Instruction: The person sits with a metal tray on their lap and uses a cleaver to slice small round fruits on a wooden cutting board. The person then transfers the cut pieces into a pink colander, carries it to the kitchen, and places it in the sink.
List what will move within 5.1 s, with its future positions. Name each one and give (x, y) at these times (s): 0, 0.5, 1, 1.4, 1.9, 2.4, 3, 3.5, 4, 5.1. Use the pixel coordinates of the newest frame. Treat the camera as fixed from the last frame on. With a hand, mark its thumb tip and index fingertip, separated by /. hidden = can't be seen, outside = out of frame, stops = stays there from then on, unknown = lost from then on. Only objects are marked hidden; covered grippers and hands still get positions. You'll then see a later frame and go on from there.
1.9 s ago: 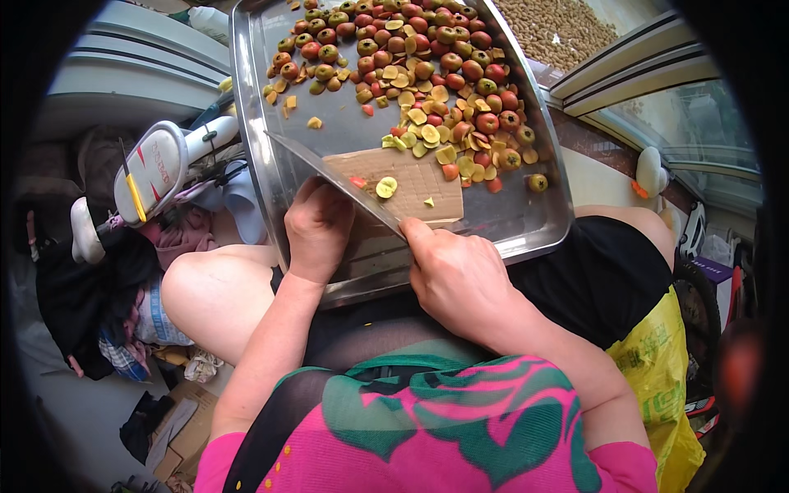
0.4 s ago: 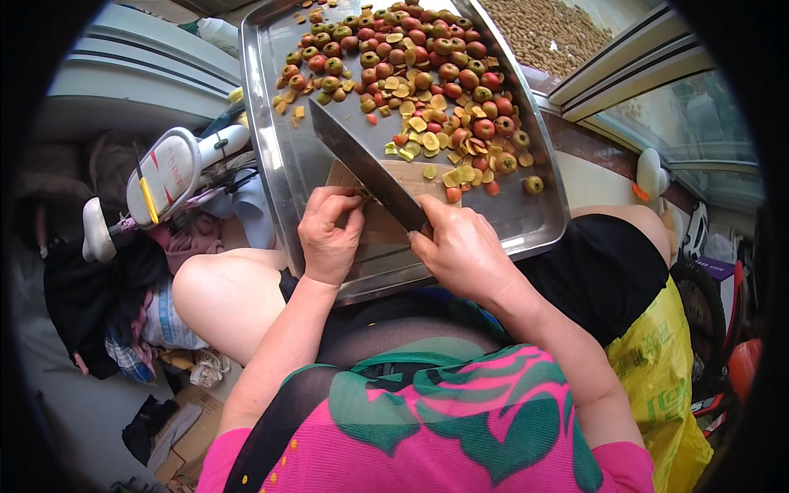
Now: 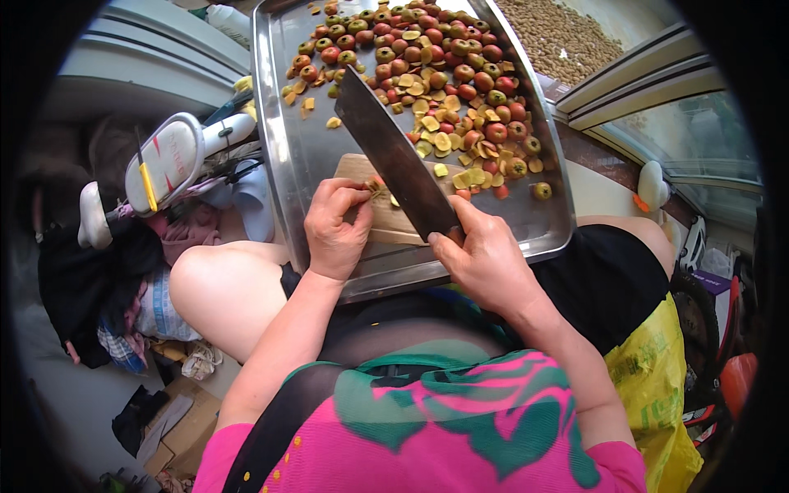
steel cleaver: (394, 158) (389, 166) (390, 169) (391, 166) (388, 168) (385, 171) (362, 185) (363, 194) (363, 187) (392, 161)
left hand: (365, 199)/(364, 194) (365, 197)/(363, 191) (374, 198)/(364, 185) (354, 193)/(358, 169) (378, 199)/(369, 182) (373, 203)/(371, 193) (371, 196)/(364, 193) (376, 195)/(368, 189) (372, 195)/(364, 183) (364, 197)/(359, 195)
right hand: (443, 238)/(448, 228) (442, 247)/(444, 231) (444, 248)/(445, 233) (444, 247)/(444, 228) (440, 248)/(443, 230) (438, 247)/(439, 227) (437, 261)/(429, 225) (441, 273)/(433, 234) (437, 268)/(429, 233) (440, 234)/(445, 217)

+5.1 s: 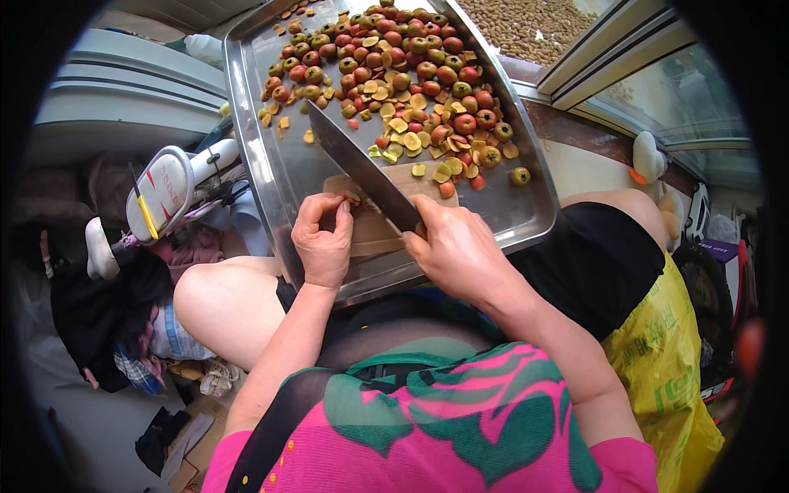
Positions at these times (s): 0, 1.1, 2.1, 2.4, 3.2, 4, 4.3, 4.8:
steel cleaver: (362, 169) (386, 139) (372, 138) (288, 181) (295, 287) (309, 267) (351, 142) (321, 156)
small cut hawthorn fruit: (353, 198) (357, 202) (322, 195) (328, 196) (344, 200) (337, 203) (346, 222) (333, 209)
left hand: (345, 206)/(340, 204) (360, 212)/(356, 192) (316, 203)/(319, 179) (318, 208)/(329, 188) (324, 218)/(342, 198) (299, 242)/(327, 198) (338, 237)/(339, 209) (331, 219)/(330, 186)
right hand: (417, 234)/(421, 216) (425, 226)/(430, 207) (414, 224)/(415, 195) (415, 239)/(382, 202) (408, 264)/(375, 240) (426, 249)/(397, 219) (462, 212)/(438, 176) (447, 221)/(424, 182)

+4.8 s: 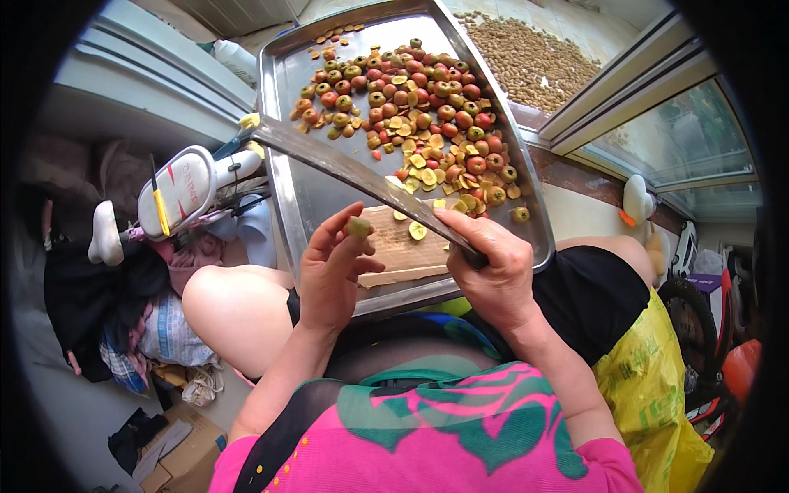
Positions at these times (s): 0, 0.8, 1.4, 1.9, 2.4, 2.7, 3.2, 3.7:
steel cleaver: (357, 179) (320, 300) (393, 174) (389, 175) (399, 153) (413, 145) (446, 128) (460, 119)
small cut hawthorn fruit: (359, 228) (347, 241) (158, 312) hidden hidden hidden (296, 224) (378, 231)
left hand: (357, 236)/(357, 207) (364, 223)/(368, 217) (155, 316)/(158, 311) (222, 348)/(225, 354) (243, 353)/(231, 350) (169, 347)/(170, 330) (281, 229)/(306, 182) (364, 226)/(384, 201)
right hand: (460, 247)/(446, 212) (436, 287)/(411, 259) (459, 258)/(442, 225) (458, 247)/(442, 222) (454, 230)/(448, 204) (457, 228)/(453, 206) (468, 241)/(468, 227) (464, 245)/(462, 243)

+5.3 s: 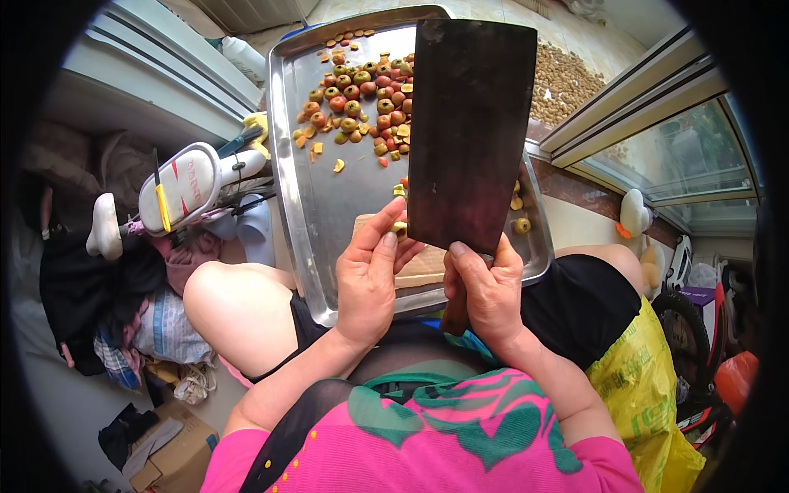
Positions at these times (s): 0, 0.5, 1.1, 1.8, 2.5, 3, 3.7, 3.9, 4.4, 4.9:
steel cleaver: (469, 142) (459, 145) (459, 149) (461, 148) (448, 150) (440, 150) (465, 146) (461, 147) (444, 151) (427, 156)
small cut hawthorn fruit: (399, 229) (395, 231) (394, 233) (394, 235) (394, 244) (391, 244) (396, 241) (399, 246) (400, 255) (396, 255)
left hand: (391, 232)/(400, 203) (391, 232)/(398, 201) (390, 233)/(401, 204) (388, 235)/(399, 205) (385, 240)/(403, 217) (382, 239)/(403, 222) (384, 238)/(403, 215) (388, 241)/(407, 221) (391, 245)/(415, 235) (392, 247)/(412, 238)
right hand: (456, 246)/(456, 238) (450, 251)/(450, 245) (451, 251)/(452, 246) (451, 254)/(452, 249) (446, 258)/(447, 256) (444, 259)/(443, 258) (455, 249)/(456, 248) (454, 250)/(454, 250) (448, 257)/(450, 257) (442, 257)/(443, 261)

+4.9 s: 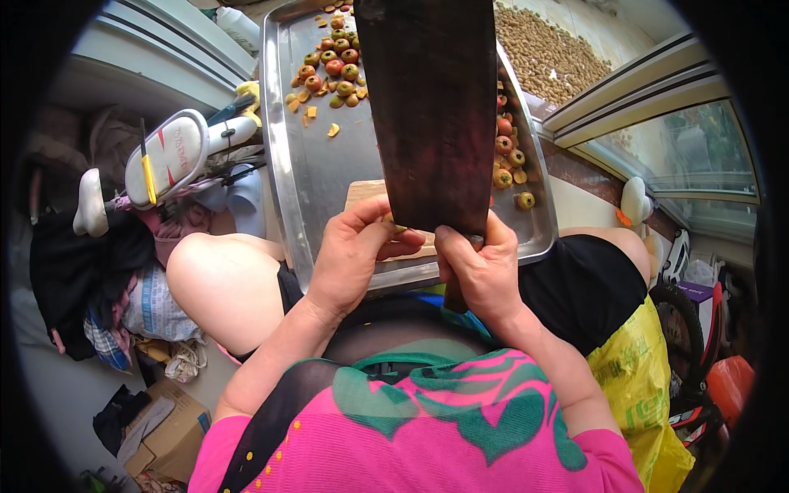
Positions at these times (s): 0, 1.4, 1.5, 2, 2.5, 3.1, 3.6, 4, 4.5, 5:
steel cleaver: (432, 118) (420, 123) (422, 124) (453, 112) (466, 107) (463, 110) (450, 112) (450, 110) (460, 102) (442, 115)
small cut hawthorn fruit: (393, 224) (391, 230) (391, 230) (384, 217) (396, 222) (151, 286) (179, 333) (188, 258) (381, 221) (381, 222)
left hand: (389, 215)/(412, 206) (382, 218)/(403, 195) (383, 219)/(405, 202) (376, 216)/(396, 201) (383, 218)/(396, 211) (156, 287)/(155, 274) (174, 333)/(175, 327) (185, 264)/(185, 253) (372, 225)/(388, 212) (373, 225)/(388, 217)
right hand: (443, 227)/(445, 232) (436, 231)/(435, 229) (438, 231)/(436, 229) (450, 221)/(450, 212) (469, 210)/(476, 213) (466, 210)/(471, 213) (459, 213)/(467, 216) (450, 224)/(455, 230) (445, 237)/(447, 239) (438, 236)/(441, 240)

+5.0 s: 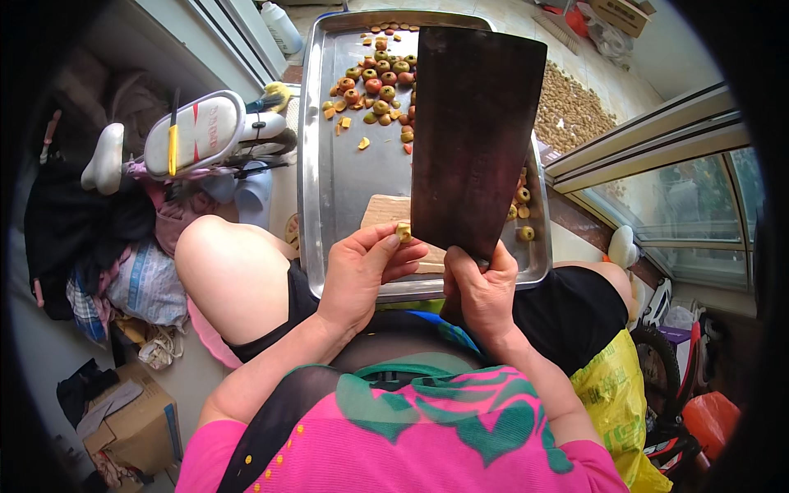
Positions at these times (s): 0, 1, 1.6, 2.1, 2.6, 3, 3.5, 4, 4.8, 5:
steel cleaver: (473, 145) (462, 151) (440, 155) (434, 157) (484, 149) (484, 152) (481, 154) (486, 153) (472, 153) (468, 154)
small cut hawthorn fruit: (403, 230) (403, 240) (400, 244) (400, 247) (397, 233) (406, 227) (405, 228) (411, 224) (407, 230) (406, 232)
left hand: (396, 232)/(409, 228) (398, 238)/(414, 235) (398, 245)/(413, 243) (395, 247)/(408, 247) (391, 231)/(405, 225) (405, 230)/(413, 222) (397, 226)/(413, 219) (402, 227)/(415, 216) (399, 231)/(416, 224) (399, 232)/(416, 225)
right hand: (454, 250)/(456, 253) (449, 257)/(452, 265) (445, 263)/(444, 262) (445, 262)/(443, 260) (461, 249)/(462, 254) (462, 246)/(463, 247) (460, 247)/(462, 246) (461, 245)/(462, 244) (457, 248)/(457, 252) (456, 249)/(456, 253)

